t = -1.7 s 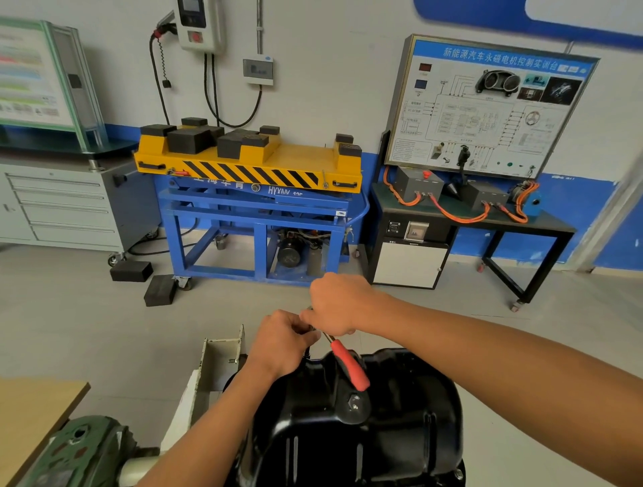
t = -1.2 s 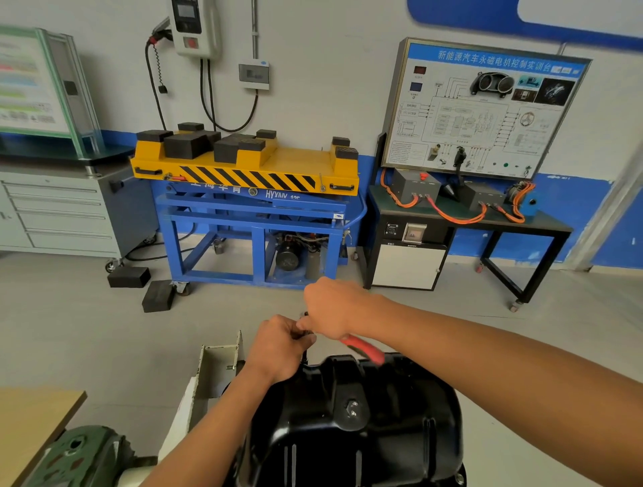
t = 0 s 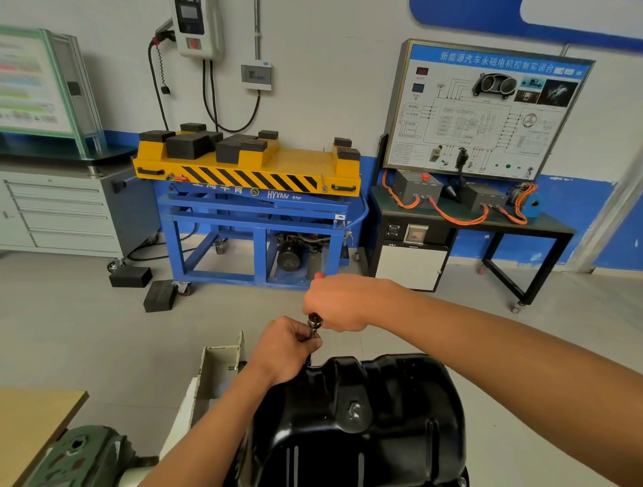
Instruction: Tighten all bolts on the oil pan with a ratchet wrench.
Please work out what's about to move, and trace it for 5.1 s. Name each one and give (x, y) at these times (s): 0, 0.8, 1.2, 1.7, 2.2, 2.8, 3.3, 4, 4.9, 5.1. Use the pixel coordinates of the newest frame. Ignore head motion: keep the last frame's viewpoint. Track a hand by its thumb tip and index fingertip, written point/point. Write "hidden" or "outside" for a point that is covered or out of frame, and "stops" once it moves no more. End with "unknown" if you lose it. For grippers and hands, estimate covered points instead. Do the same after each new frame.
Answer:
red-handled ratchet wrench: (315, 313) (320, 357) (316, 357) (354, 336) (316, 317) (313, 325) (356, 343) (339, 352) (310, 306) (315, 315)
left hand: (318, 339)/(310, 352) (310, 342)/(300, 353) (300, 345)/(293, 353) (318, 340)/(309, 351) (319, 344)/(311, 350) (319, 344)/(308, 353) (320, 343)/(319, 352) (315, 342)/(309, 351) stops
right hand: (330, 311)/(333, 313) (298, 321)/(320, 334) (292, 323)/(313, 335) (305, 330)/(329, 333) (317, 331)/(321, 327) (316, 329)/(333, 329) (304, 328)/(337, 324) (301, 328)/(329, 328) (322, 328)/(309, 327) (317, 326)/(322, 323)

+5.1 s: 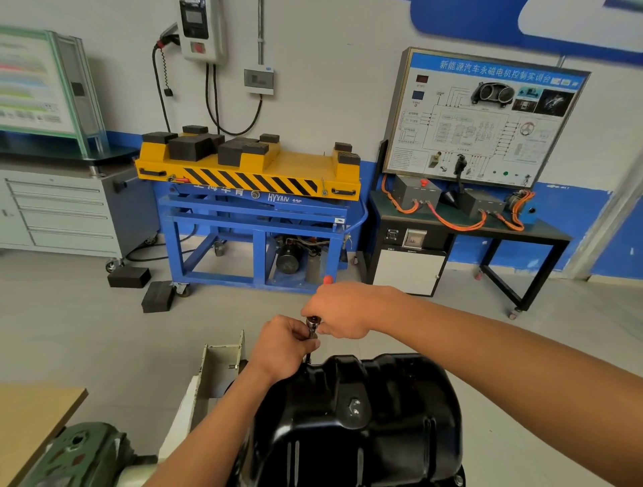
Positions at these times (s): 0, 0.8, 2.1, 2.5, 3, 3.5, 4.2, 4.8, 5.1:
red-handled ratchet wrench: (316, 314) (329, 354) (312, 319) (336, 354) (311, 320) (312, 309) (313, 321) (308, 329) (311, 311)
right hand: (319, 325)/(324, 322) (290, 319)/(329, 332) (308, 325)/(335, 323) (295, 318)/(331, 324) (317, 330)/(339, 326) (321, 326)/(323, 324) (299, 323)/(330, 320) (309, 324)/(321, 329) (312, 328)/(303, 322)

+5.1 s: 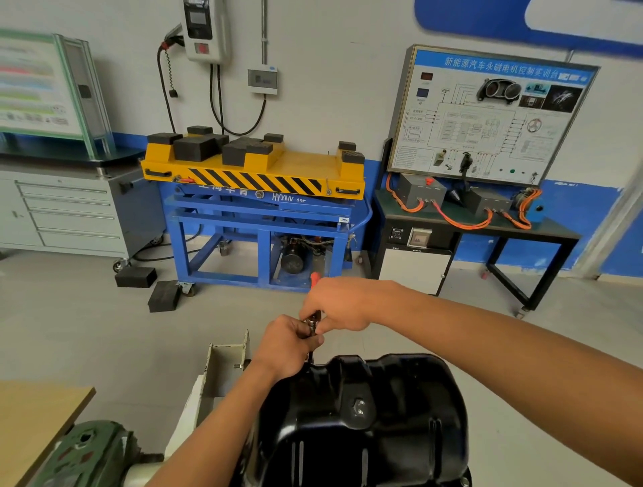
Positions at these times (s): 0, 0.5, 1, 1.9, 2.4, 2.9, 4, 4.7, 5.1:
red-handled ratchet wrench: (315, 311) (318, 320) (329, 321) (352, 319) (358, 320) (380, 355) (355, 318) (353, 322) (366, 362)
left hand: (321, 336)/(309, 351) (323, 337)/(314, 351) (335, 345)/(325, 357) (334, 361)/(336, 371) (330, 358)/(335, 371) (332, 355)/(342, 360) (358, 343)/(353, 353) (357, 342)/(352, 348) (358, 341)/(357, 353)
right hand: (316, 328)/(307, 322) (312, 333)/(323, 316) (321, 332)/(338, 318) (340, 327)/(362, 318) (348, 328)/(373, 322) (334, 322)/(365, 319) (358, 328)/(372, 320) (364, 324)/(377, 323) (346, 320)/(373, 337)

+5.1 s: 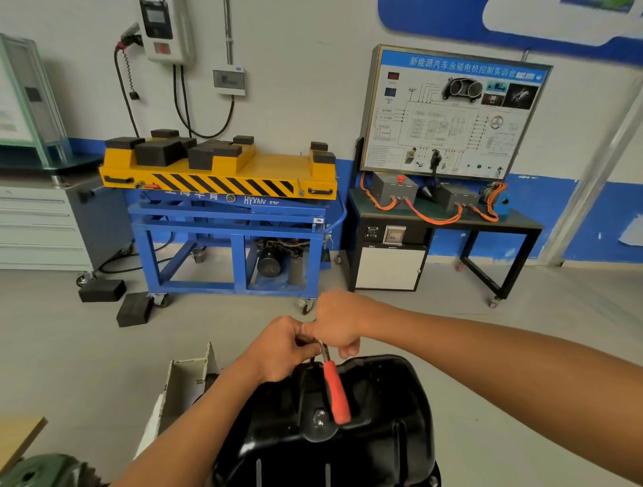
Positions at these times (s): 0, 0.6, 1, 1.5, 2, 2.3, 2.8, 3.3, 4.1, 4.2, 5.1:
red-handled ratchet wrench: (330, 369) (316, 327) (314, 314) (351, 358) (351, 353) (337, 365) (360, 342) (320, 320) (347, 362) (343, 363) (316, 333)
left hand: (323, 347)/(319, 360) (326, 347)/(305, 360) (325, 347)/(310, 360) (327, 349)/(313, 363) (327, 346)/(311, 360) (326, 348)/(327, 346) (324, 345)/(316, 353) (323, 347)/(316, 352) (328, 348)/(319, 356) (329, 348)/(323, 352) (324, 347)/(302, 358)
right hand: (308, 326)/(335, 343) (318, 335)/(339, 329) (332, 324)/(324, 326) (307, 332)/(339, 334) (304, 330)/(331, 334) (314, 322)/(335, 339) (311, 333)/(338, 332) (324, 330)/(319, 324) (304, 327)/(337, 342) (303, 326)/(336, 344) (322, 314)/(318, 313)

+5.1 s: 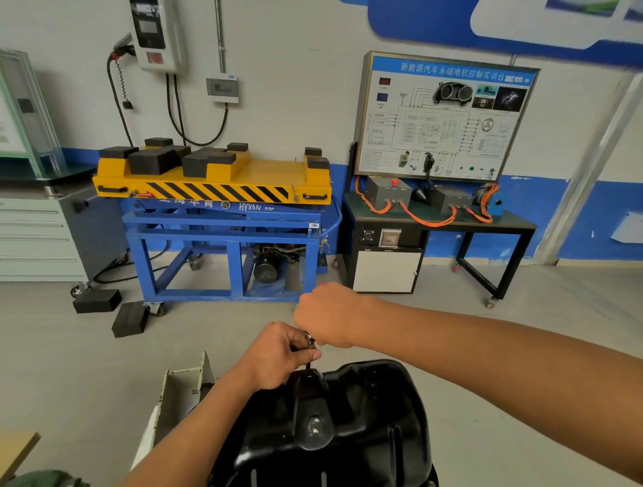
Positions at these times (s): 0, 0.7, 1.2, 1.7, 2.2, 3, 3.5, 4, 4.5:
red-handled ratchet wrench: (310, 339) (312, 327) (324, 371) (338, 365) (310, 338) (312, 367) (333, 364) (310, 329) (308, 330)
left hand: (319, 354)/(297, 366) (318, 350)/(306, 361) (317, 354)/(318, 365) (319, 353)/(307, 368) (317, 352)/(293, 367) (303, 353)/(301, 366) (320, 353)/(310, 367) (315, 352)/(296, 365) (315, 349)/(310, 366)
right hand: (316, 321)/(312, 320) (309, 334)/(338, 326) (294, 332)/(315, 346) (304, 341)/(328, 343) (317, 315)/(317, 327) (299, 336)/(307, 338) (303, 340)/(323, 333) (327, 307)/(325, 319) (326, 317)/(327, 320)

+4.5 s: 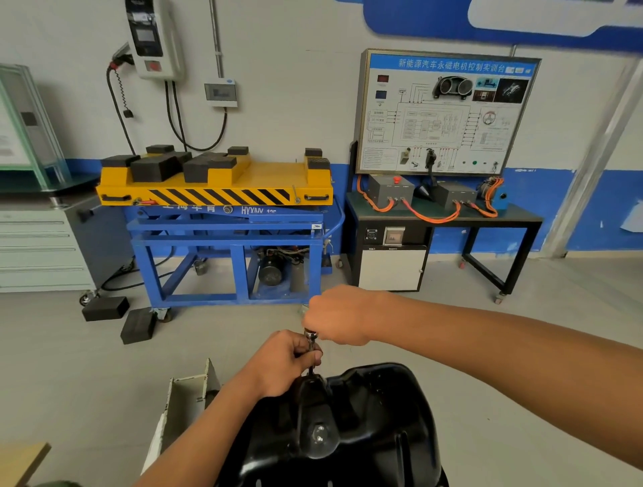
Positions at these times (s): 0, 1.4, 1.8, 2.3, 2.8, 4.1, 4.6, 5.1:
red-handled ratchet wrench: (310, 334) (311, 339) (312, 318) (348, 365) (352, 359) (360, 350) (312, 374) (355, 346)
right hand: (328, 321)/(330, 324) (332, 322)/(324, 329) (331, 331)/(316, 331) (324, 338)/(336, 350) (305, 337)/(339, 347) (314, 340)/(345, 336) (304, 335)/(315, 355) (306, 339)/(331, 328)

